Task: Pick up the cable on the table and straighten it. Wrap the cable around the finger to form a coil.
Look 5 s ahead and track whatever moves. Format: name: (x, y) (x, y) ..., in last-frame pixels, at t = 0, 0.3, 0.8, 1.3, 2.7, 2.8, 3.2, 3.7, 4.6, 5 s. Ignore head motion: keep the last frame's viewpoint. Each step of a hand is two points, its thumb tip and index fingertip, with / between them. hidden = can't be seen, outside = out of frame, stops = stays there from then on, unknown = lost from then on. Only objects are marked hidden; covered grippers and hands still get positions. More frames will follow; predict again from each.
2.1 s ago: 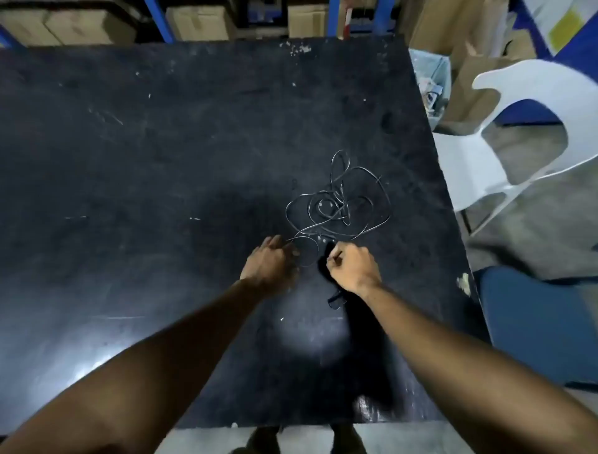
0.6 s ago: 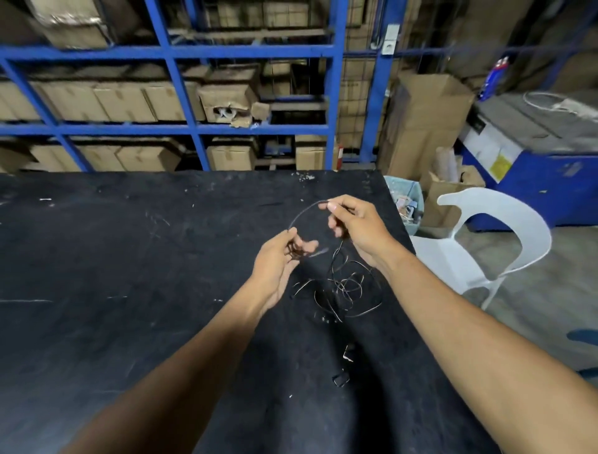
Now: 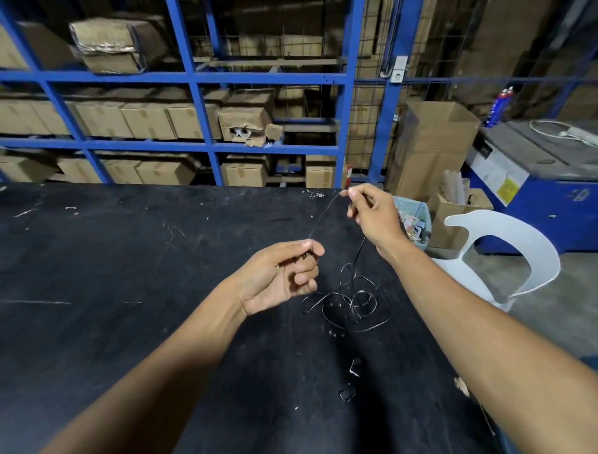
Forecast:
thin black cable: (350, 292) (354, 293) (355, 292) (354, 294) (359, 299) (359, 303) (344, 279) (313, 262) (266, 191) (268, 179)
left hand: (312, 245)/(322, 254) (312, 211)/(309, 235) (260, 116)/(291, 100) (292, 163)/(314, 167) (284, 171)/(308, 174) (291, 179)/(314, 186) (290, 163)/(327, 175) (233, 80)/(263, 77) (273, 159)/(301, 179) (263, 131)/(306, 137)
right hand: (353, 188)/(342, 196) (350, 194)/(340, 204) (340, 212)/(328, 219) (328, 211)/(334, 219) (306, 211)/(310, 217) (309, 202)/(311, 203) (308, 156)/(301, 154) (281, 194)/(271, 197) (288, 148)/(291, 142) (282, 169)/(269, 171)

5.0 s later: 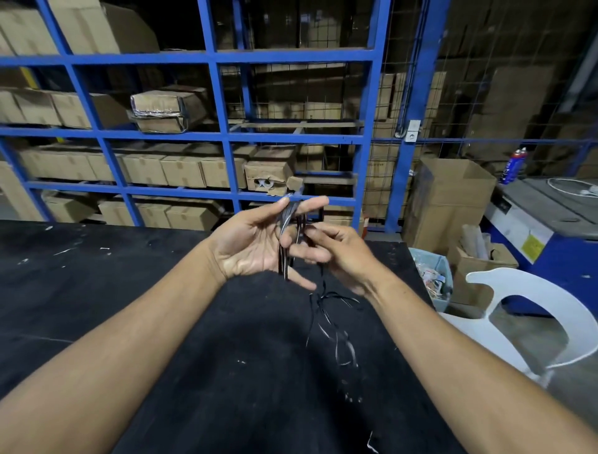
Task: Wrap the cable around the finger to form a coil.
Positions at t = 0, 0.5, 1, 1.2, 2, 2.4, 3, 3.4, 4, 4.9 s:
thin black cable: (292, 239) (261, 198) (280, 252) (283, 260) (272, 194) (248, 176) (275, 229) (274, 231) (290, 241) (288, 209)
left hand: (292, 203)/(329, 208) (254, 169)/(278, 162) (299, 226)/(307, 247) (303, 238)/(314, 271) (263, 161)/(295, 161) (236, 149)/(263, 147) (287, 230)/(284, 250) (280, 227)/(276, 252) (295, 212)/(278, 238) (274, 185)/(262, 209)
right hand: (305, 232)/(294, 234) (278, 277)/(265, 277) (309, 249)/(321, 246) (319, 241)/(326, 234) (298, 271)/(289, 271) (301, 297)/(279, 289) (317, 233)/(305, 251) (356, 219)/(347, 237) (327, 251)/(316, 242) (292, 212)/(297, 215)

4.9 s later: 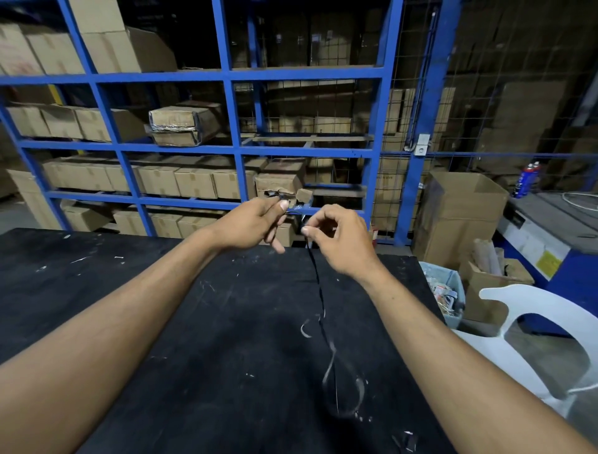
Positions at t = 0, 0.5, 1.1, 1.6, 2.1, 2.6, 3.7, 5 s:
thin black cable: (301, 225) (273, 193) (277, 243) (285, 251) (265, 200) (277, 200) (287, 259) (282, 259)
left hand: (289, 201)/(276, 224) (285, 196)/(270, 217) (291, 224)/(302, 252) (287, 222)/(302, 242) (256, 164)/(256, 174) (289, 205)/(284, 227) (299, 236)/(325, 258) (291, 234)/(279, 257)
right hand: (305, 227)/(310, 230) (304, 209)/(306, 206) (317, 216)/(320, 229) (310, 218)/(317, 231) (294, 240)/(282, 244) (288, 268)/(276, 268) (331, 220)/(333, 221) (330, 244)/(324, 236)

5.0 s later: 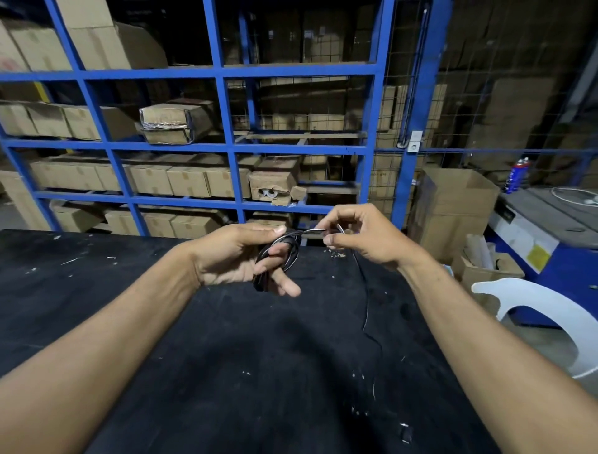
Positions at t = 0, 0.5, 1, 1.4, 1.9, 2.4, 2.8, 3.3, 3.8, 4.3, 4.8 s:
thin black cable: (278, 256) (257, 239) (279, 226) (274, 221) (260, 197) (272, 248) (292, 271) (274, 223) (274, 261) (294, 264) (290, 232)
left hand: (286, 231)/(275, 254) (255, 210)/(246, 231) (278, 195)/(274, 213) (271, 187)/(269, 207) (254, 162)/(274, 176) (280, 220)/(297, 241) (295, 244)/(318, 283) (275, 188)/(309, 210) (294, 230)/(302, 259) (299, 234)/(315, 285) (293, 198)/(323, 221)
right hand: (325, 241)/(319, 232) (341, 227)/(336, 228) (319, 241)/(301, 233) (336, 195)/(321, 191) (276, 254)/(262, 257) (295, 229)/(292, 230) (310, 237)/(298, 226) (285, 280)/(271, 274) (310, 251)/(306, 257) (317, 231)/(315, 231) (291, 282)/(279, 281)

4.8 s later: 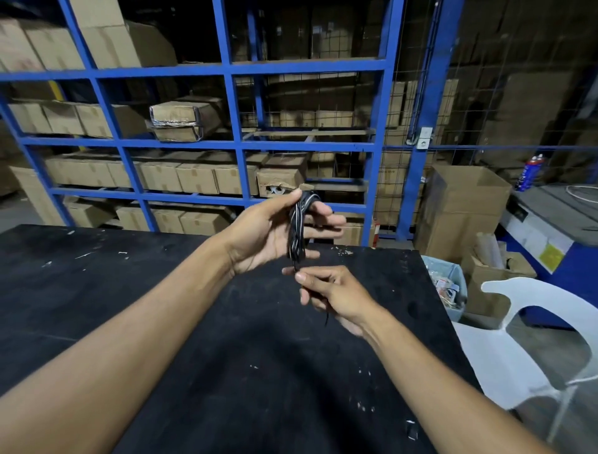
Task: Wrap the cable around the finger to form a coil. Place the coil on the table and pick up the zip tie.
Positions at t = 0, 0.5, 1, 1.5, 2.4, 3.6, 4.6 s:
thin black cable: (298, 227) (289, 252) (313, 259) (313, 253) (326, 260) (380, 370) (368, 413)
black zip tie strap: (412, 430) (412, 430) (412, 430) (412, 430) (412, 430) (412, 430) (405, 406)
left hand: (302, 194)/(331, 217) (300, 222)/(314, 247) (314, 241)/(322, 277) (303, 232)/(297, 249) (309, 231)/(325, 248) (371, 332)/(364, 353) (356, 380)/(353, 402)
right hand: (299, 277)/(287, 276) (323, 261)/(309, 262) (330, 228)/(330, 231) (335, 234)/(317, 226) (330, 236)/(322, 223) (404, 346)/(396, 338) (414, 423)/(409, 418)

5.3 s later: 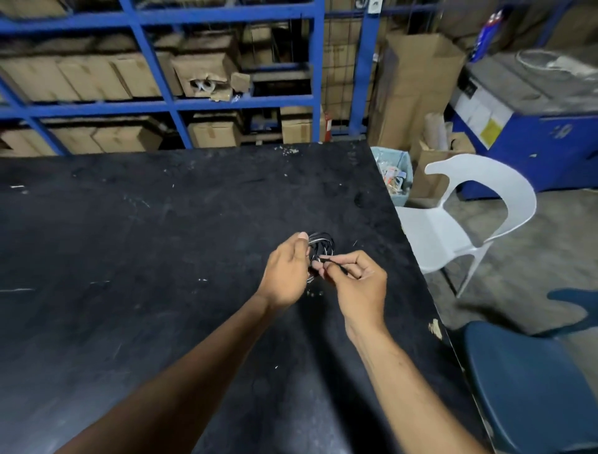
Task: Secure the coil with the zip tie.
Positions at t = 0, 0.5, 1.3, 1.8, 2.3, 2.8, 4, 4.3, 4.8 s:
thin black cable: (318, 253) (335, 229) (333, 257) (331, 255) (325, 268) (326, 293) (334, 295) (337, 292) (344, 287)
black zip tie strap: (325, 260) (327, 215) (328, 229) (332, 233) (329, 239) (337, 263) (343, 274) (348, 272) (352, 264)
left hand: (304, 234)/(309, 257) (320, 226)/(331, 251) (324, 234)/(319, 255) (322, 241)/(313, 263) (329, 239)/(310, 266) (337, 268)/(313, 284) (335, 273)/(322, 290) (338, 271)/(329, 290) (337, 259)/(333, 292)
right hand: (326, 268)/(329, 263) (332, 247)/(338, 245) (349, 257)/(344, 250) (346, 247)/(347, 244) (339, 257)/(340, 255) (343, 267)/(345, 267) (348, 273)/(353, 268) (351, 271)/(356, 268) (358, 264)/(360, 263)

